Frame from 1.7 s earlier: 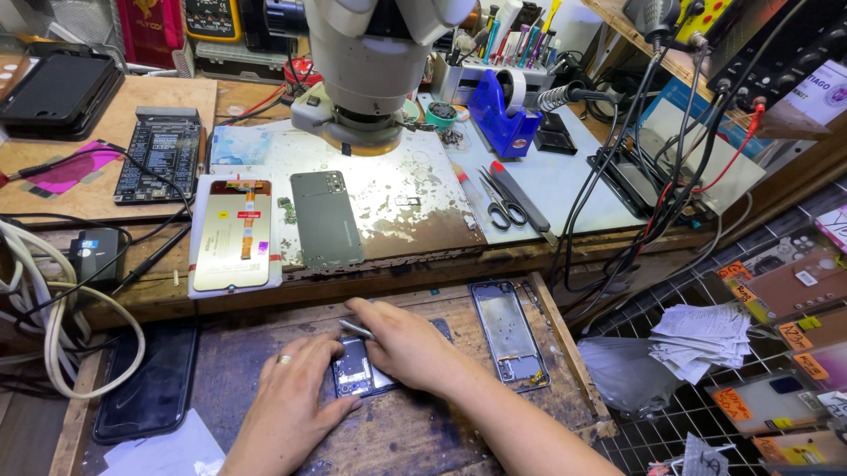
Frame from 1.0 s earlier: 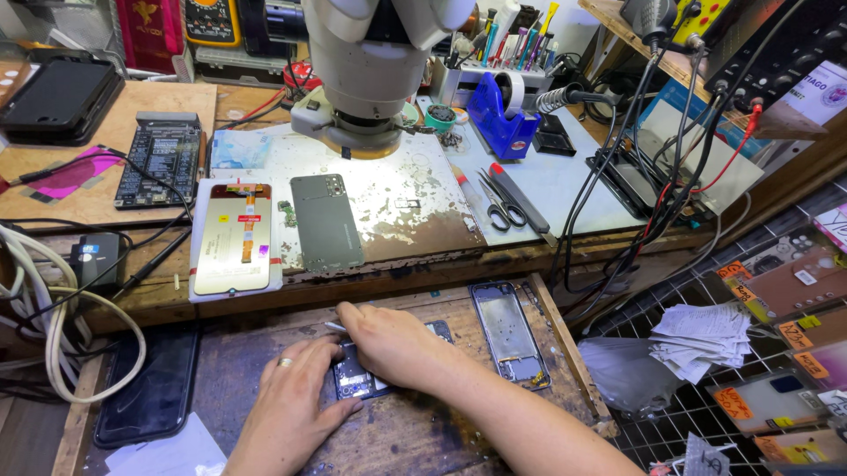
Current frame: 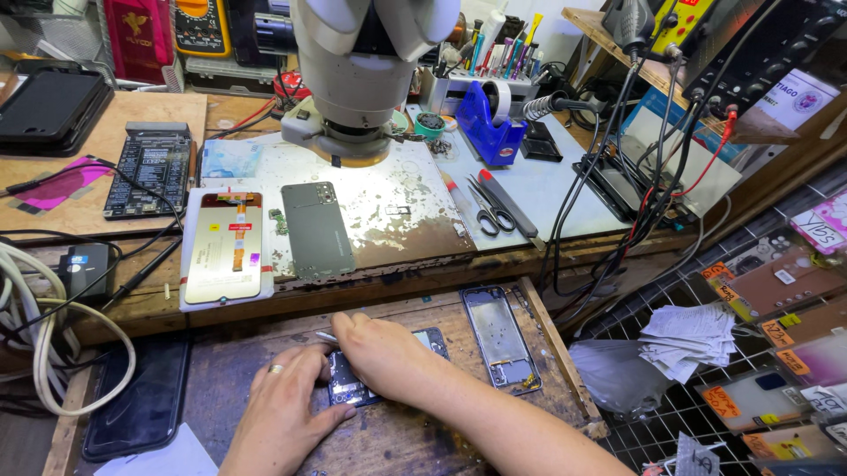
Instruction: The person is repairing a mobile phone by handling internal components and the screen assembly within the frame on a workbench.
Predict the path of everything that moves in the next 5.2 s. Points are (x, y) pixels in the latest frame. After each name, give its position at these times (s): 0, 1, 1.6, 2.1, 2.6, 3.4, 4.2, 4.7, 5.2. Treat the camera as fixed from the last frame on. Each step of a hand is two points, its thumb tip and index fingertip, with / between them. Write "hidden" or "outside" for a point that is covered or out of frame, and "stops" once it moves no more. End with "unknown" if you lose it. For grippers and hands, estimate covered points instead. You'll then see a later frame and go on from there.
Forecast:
small silver precision screwdriver: (328, 337) (330, 333) (351, 321) (383, 317) (372, 318) (390, 315) hidden hidden (463, 298)
right hand: (355, 348)/(351, 332) (357, 345)/(351, 333) (359, 332)/(356, 322) (373, 327)/(385, 279) (364, 331)/(371, 283) (394, 319)/(393, 278) (369, 342)/(360, 330) (360, 345)/(353, 334) (463, 311)/(458, 296)

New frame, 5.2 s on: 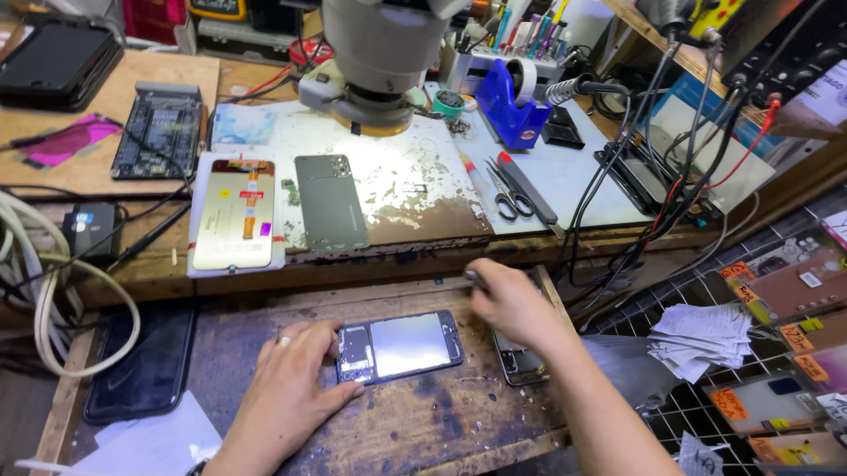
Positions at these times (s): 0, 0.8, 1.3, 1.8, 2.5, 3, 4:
small silver precision screwdriver: (476, 280) (374, 309) (353, 317) (349, 320) (339, 313) (343, 309) (346, 310)
right hand: (476, 293)/(472, 278) (378, 307)/(381, 292) (355, 306)/(360, 292) (354, 308)/(357, 293) (336, 319)/(319, 290) (348, 308)/(337, 281) (350, 313)/(336, 278)

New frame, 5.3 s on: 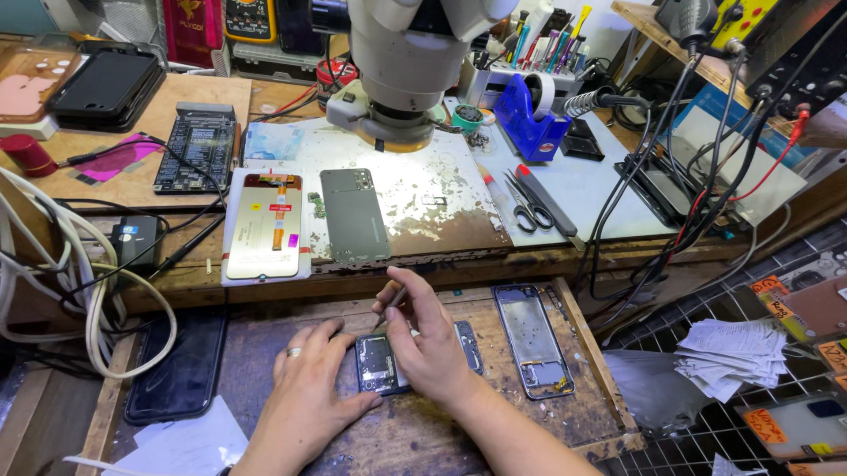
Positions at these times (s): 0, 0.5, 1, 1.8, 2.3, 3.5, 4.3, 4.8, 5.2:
small silver precision screwdriver: (392, 304) hidden hidden hidden (372, 331) (371, 328) (364, 325) (367, 325) (371, 323)
right hand: (391, 314)/(389, 272) (369, 343)/(353, 317) (362, 341)/(354, 325) (489, 307)/(483, 281) (374, 328)/(377, 316) (365, 327)/(363, 306) (367, 332)/(355, 303) stops

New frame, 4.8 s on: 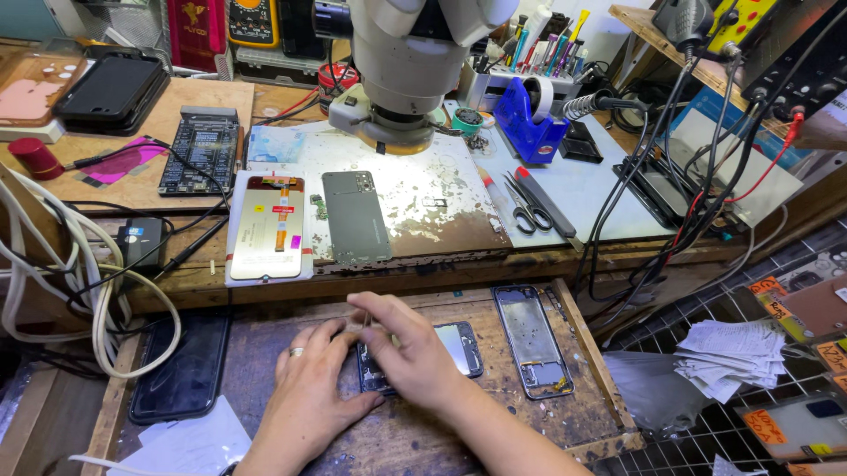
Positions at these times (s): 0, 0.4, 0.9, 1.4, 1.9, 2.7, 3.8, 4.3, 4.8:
small silver precision screwdriver: (365, 323) (369, 321) (366, 327) (378, 317) hidden hidden (374, 351) (359, 359) (365, 352)
right hand: (363, 335)/(354, 299) (366, 336)/(357, 300) (368, 338)/(360, 301) (377, 327)/(365, 295) (363, 350)/(345, 331) (477, 316)/(471, 285) (378, 347)/(378, 334) (364, 358)/(357, 330) (367, 361)/(357, 329)

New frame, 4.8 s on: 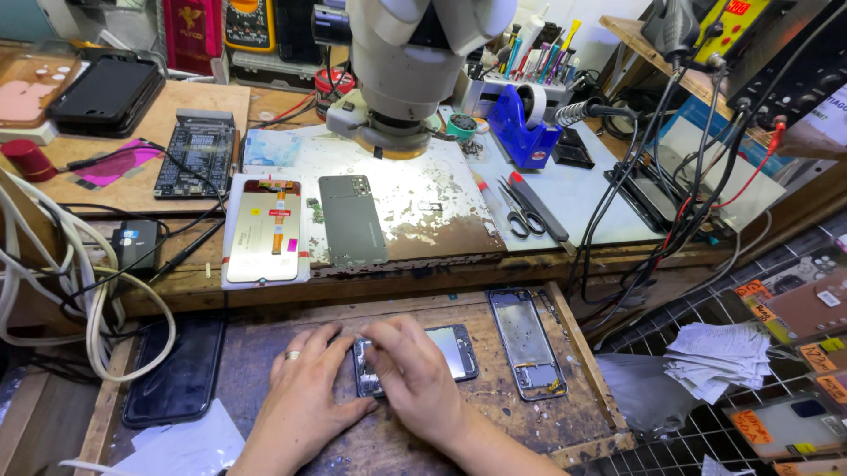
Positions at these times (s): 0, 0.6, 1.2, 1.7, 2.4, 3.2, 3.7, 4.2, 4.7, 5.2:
small silver precision screwdriver: (369, 352) (371, 351) (373, 347) (391, 342) hidden hidden hidden hidden hidden hidden
left hand: (369, 407)/(355, 329) (317, 342)/(317, 333) (299, 329)/(293, 337) (306, 342)/(299, 336) (312, 350)/(307, 347) (308, 353)/(307, 344) stops
right hand: (371, 360)/(361, 329) (374, 355)/(368, 327) (368, 360)/(365, 325) (388, 356)/(394, 304) (364, 376)/(344, 355) (365, 379)/(349, 362) (366, 376)/(352, 359) (368, 376)/(352, 361) (368, 377)/(350, 357) (368, 377)/(359, 362)

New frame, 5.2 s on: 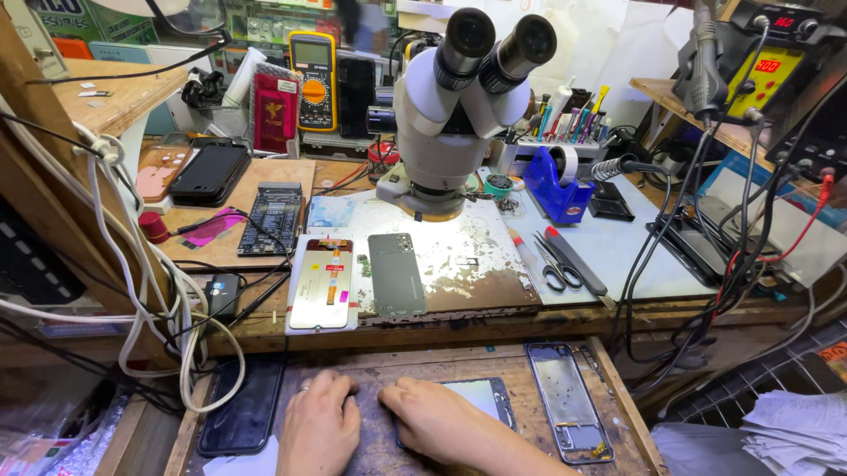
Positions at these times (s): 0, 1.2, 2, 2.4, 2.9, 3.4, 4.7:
small silver precision screwdriver: hidden (580, 370) (418, 422) (411, 427) (402, 434) (405, 427) (414, 419)
left hand: (352, 399)/(354, 387) (353, 402)/(356, 391) (354, 404)/(357, 393) (355, 406)/(357, 393) (365, 408)/(367, 396) stops
right hand: (404, 424)/(397, 409) (577, 378)/(566, 354) (420, 411)/(422, 401) (400, 435)/(402, 414) (409, 436)/(395, 414) (413, 429)/(404, 402) (412, 426)/(409, 392)

